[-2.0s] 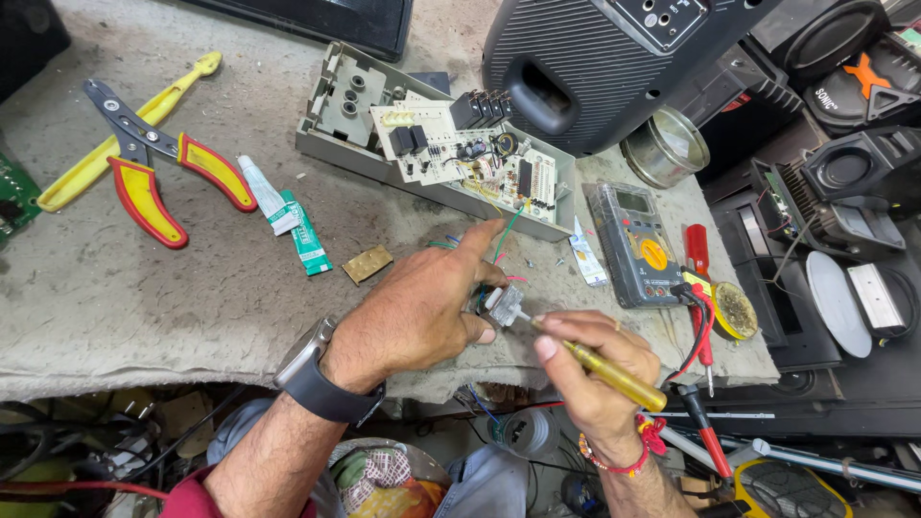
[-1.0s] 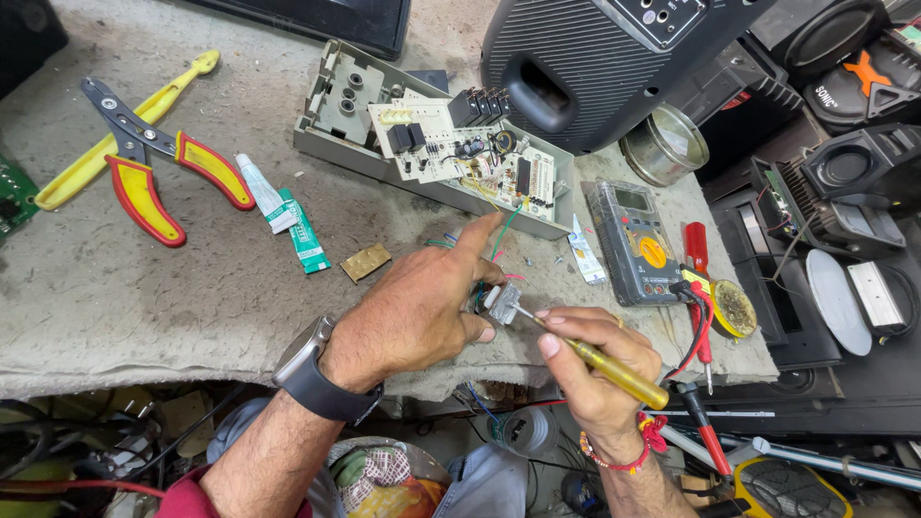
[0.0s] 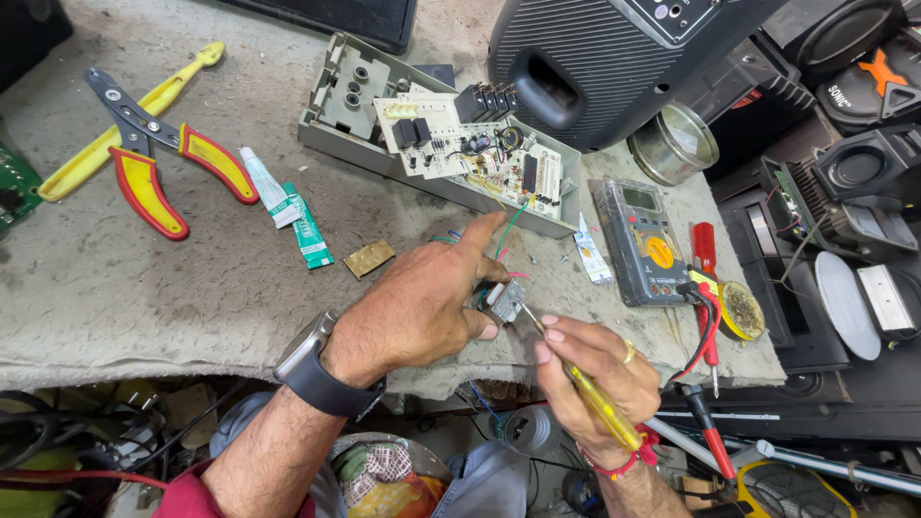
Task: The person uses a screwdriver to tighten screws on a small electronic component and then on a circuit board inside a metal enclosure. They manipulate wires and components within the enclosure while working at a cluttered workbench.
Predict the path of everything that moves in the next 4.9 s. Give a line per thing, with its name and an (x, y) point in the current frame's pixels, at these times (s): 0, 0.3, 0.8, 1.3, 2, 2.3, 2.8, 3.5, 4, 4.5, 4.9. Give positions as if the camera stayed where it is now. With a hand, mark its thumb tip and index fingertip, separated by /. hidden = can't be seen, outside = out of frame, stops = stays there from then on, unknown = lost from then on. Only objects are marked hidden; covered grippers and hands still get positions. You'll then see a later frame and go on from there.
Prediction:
yellow-handled screwdriver: (584, 383) (570, 388) (576, 362) (598, 339) (608, 363) (611, 369) (602, 376) (644, 370) (654, 379) (668, 396) (683, 400)
small grey transformer with wires: (505, 301) (504, 296) (507, 284) (514, 284) (529, 293) (531, 294) (533, 296) (554, 305) (571, 317) (586, 321) (598, 322)
left hand: (493, 335)/(497, 210) (490, 326)/(498, 202) (494, 316)/(503, 197) (502, 315)/(509, 198) (518, 326)/(525, 208) (519, 325)/(525, 210) (519, 328)/(527, 211) (539, 335)/(546, 218) (556, 349)/(566, 230) (572, 353)/(577, 240) (582, 353)/(591, 237)
right hand: (541, 340)/(553, 332) (523, 345)/(533, 337) (532, 323)/(543, 312) (553, 311)/(559, 296) (561, 335)/(570, 321) (568, 333)/(579, 321) (557, 339)/(567, 327) (596, 337)/(605, 322) (605, 351)/(613, 334) (619, 363)/(628, 346) (629, 364)/(644, 353)

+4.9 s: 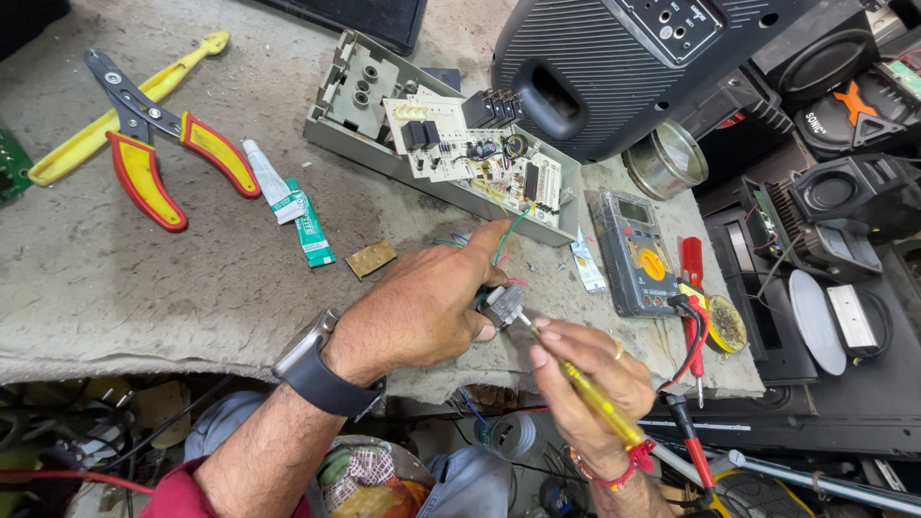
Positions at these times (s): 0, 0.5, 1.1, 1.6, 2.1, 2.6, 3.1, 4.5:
yellow-handled screwdriver: (583, 384) (574, 389) (587, 356) (596, 346) (595, 337) (569, 323) (607, 277) (663, 210)
small grey transformer with wires: (505, 304) (509, 299) (507, 292) (508, 289) (510, 276) (496, 259) (507, 239) (530, 181)
left hand: (488, 335)/(503, 218) (496, 327)/(509, 214) (489, 323)/(503, 206) (491, 319)/(506, 204) (498, 305)/(509, 184) (486, 287)/(491, 156) (494, 270)/(494, 148) (524, 216)/(515, 81)
right hand: (536, 348)/(547, 336) (530, 350)/(544, 339) (538, 332)/(548, 317) (544, 324)/(552, 309) (549, 323)/(556, 297) (526, 326)/(519, 298) (555, 291)/(565, 267) (604, 240)/(618, 213)

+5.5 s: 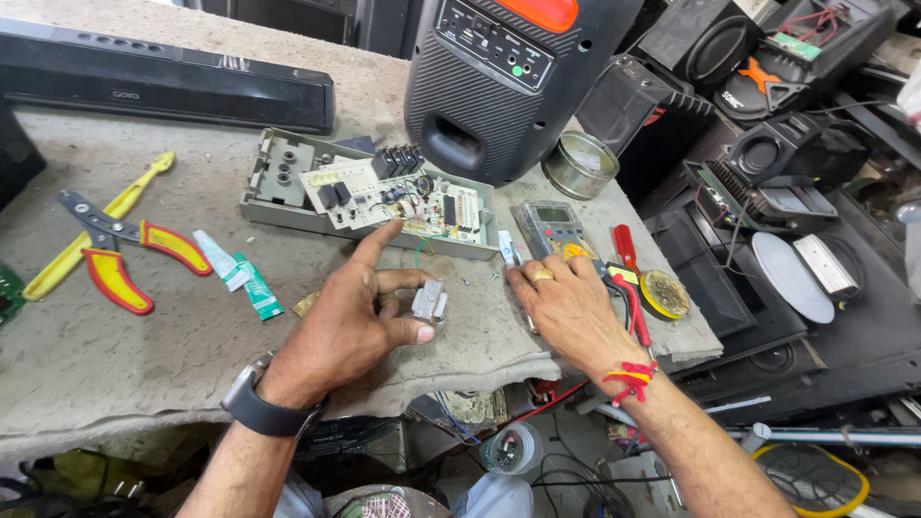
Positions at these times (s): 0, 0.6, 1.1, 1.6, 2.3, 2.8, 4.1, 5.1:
yellow-handled screwdriver: (530, 309) (515, 284) stops
small grey transformer with wires: (429, 301) (462, 296) (451, 311) (486, 253) (403, 144) (394, 151) (396, 80) (376, 156)
white circuit board: (360, 191) (360, 191) (360, 191) (360, 191) (360, 191) (360, 191) (360, 191) (356, 161)
left hand: (441, 332)/(399, 205) (463, 334)/(421, 187) (430, 327)/(445, 212) (358, 261)/(339, 180) (278, 105)/(283, 85) (373, 162)/(325, 8) (395, 107)/outside (366, 243)/(333, 51)
right hand: (535, 298)/(512, 266) (511, 298)/(470, 288) (496, 291)/(465, 291) (515, 244)/(504, 233) (420, 140)/(420, 88) (433, 180)/(400, 95) (414, 88)/(424, 81) (379, 152)/(393, 139)

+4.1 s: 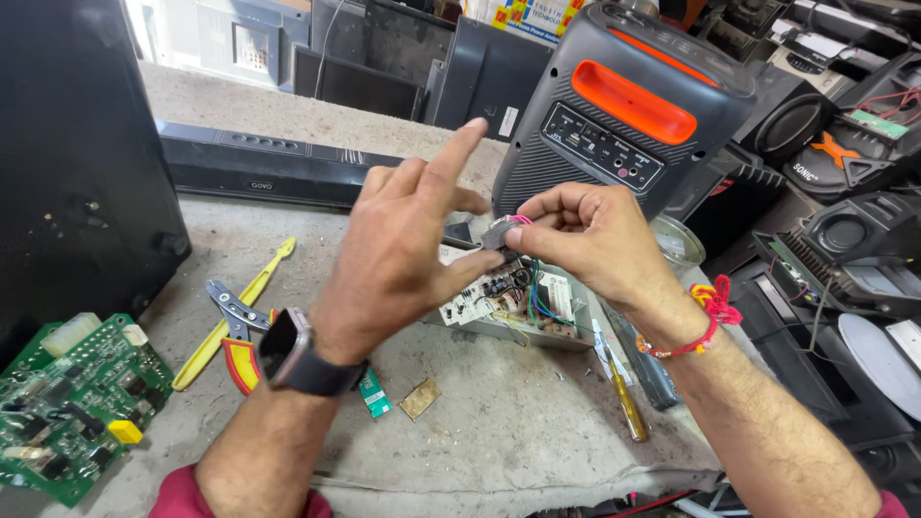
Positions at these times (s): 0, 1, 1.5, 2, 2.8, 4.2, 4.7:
small grey transformer with wires: (501, 236) (468, 288) (462, 289) (463, 289) (459, 289) (446, 299) (457, 318)
white circuit board: (472, 292) (458, 307) (458, 309) (460, 311) (457, 312) (450, 323) (457, 333)
left hand: (500, 264)/(468, 126) (455, 376)/(439, 198) (457, 362)/(437, 192) (458, 365)/(441, 199) (454, 365)/(437, 198) (439, 370)/(404, 206) (473, 402)/(426, 226)
right hand: (513, 236)/(519, 222) (474, 289)/(483, 270) (466, 291)/(480, 275) (461, 293)/(477, 277) (459, 296)/(473, 277) (463, 312)/(469, 281) (465, 341)/(464, 303)

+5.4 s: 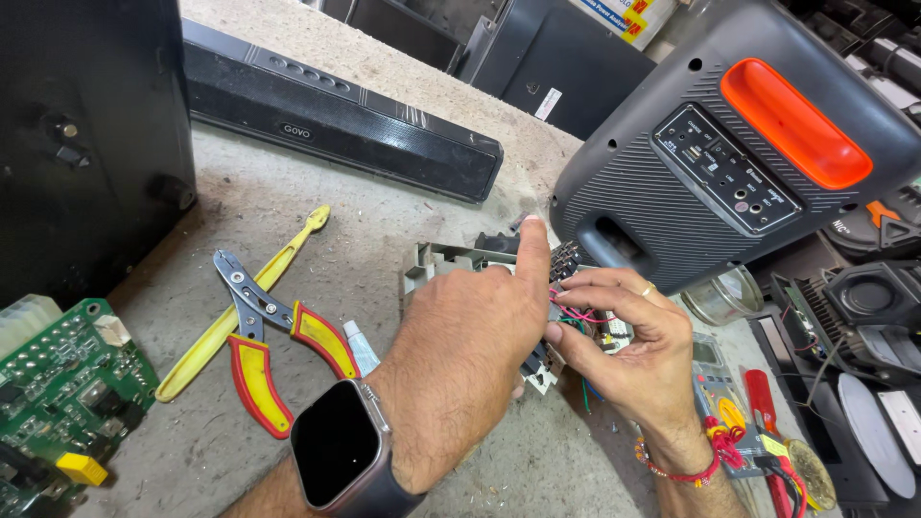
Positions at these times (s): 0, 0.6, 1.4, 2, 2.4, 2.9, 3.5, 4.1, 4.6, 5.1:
small grey transformer with wires: (555, 309) (566, 308) (565, 312) (542, 310) (515, 306) (488, 292) (497, 271) (487, 253) (477, 251) (493, 249)
white circuit board: (547, 338) (557, 339) (552, 330) (535, 324) (509, 321) (499, 303) (502, 285) (490, 274) (480, 271) (497, 267)
grey rectangular enclosure: (439, 266) (439, 266) (439, 266) (439, 266) (439, 266) (439, 266) (439, 266) (497, 291) (497, 290) (515, 287)
left hand: (510, 376)/(521, 224) (531, 355)/(541, 227) (506, 356)/(552, 282) (496, 388)/(515, 310) (472, 382)/(504, 290) (452, 363)/(483, 281) (469, 346)/(504, 258) (480, 252)/(490, 191) (463, 254)/(494, 205) (485, 255)/(515, 219)
right hand: (551, 331)/(560, 297) (558, 330)/(567, 296) (555, 326)/(601, 269) (530, 322)/(585, 269) (514, 321)/(561, 261) (591, 265)/(587, 232) (584, 247)/(565, 226) (600, 249)/(563, 219) (699, 235)/(648, 208) (841, 411)/(799, 357)

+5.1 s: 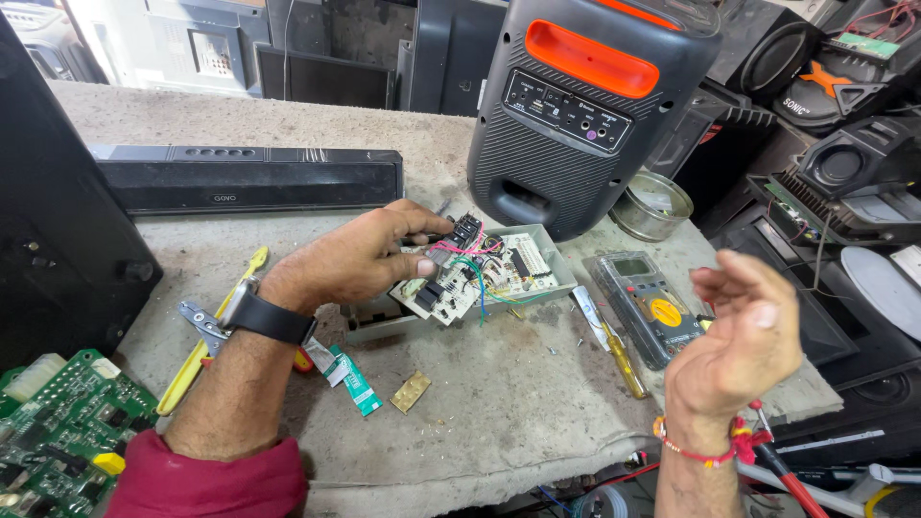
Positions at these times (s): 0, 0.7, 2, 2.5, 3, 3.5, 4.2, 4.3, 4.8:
yellow-handled screwdriver: (617, 351) (617, 351) (560, 319) (507, 315) (492, 319) (480, 327) stops
white circuit board: (446, 275) (436, 278) (443, 278) (444, 280) (441, 283) (431, 286) stops
left hand: (430, 269)/(450, 228) (419, 271)/(443, 234) (427, 272)/(444, 235) (428, 275)/(446, 238) (427, 276)/(443, 241) stops
right hand: (763, 307)/(726, 269) (668, 355)/(674, 346) (567, 323)/(577, 305) (504, 321)/(507, 303) (490, 332)/(491, 313) (481, 341)/(484, 322) (483, 340)/(485, 322) (483, 340)/(485, 322) (487, 337)/(492, 319)

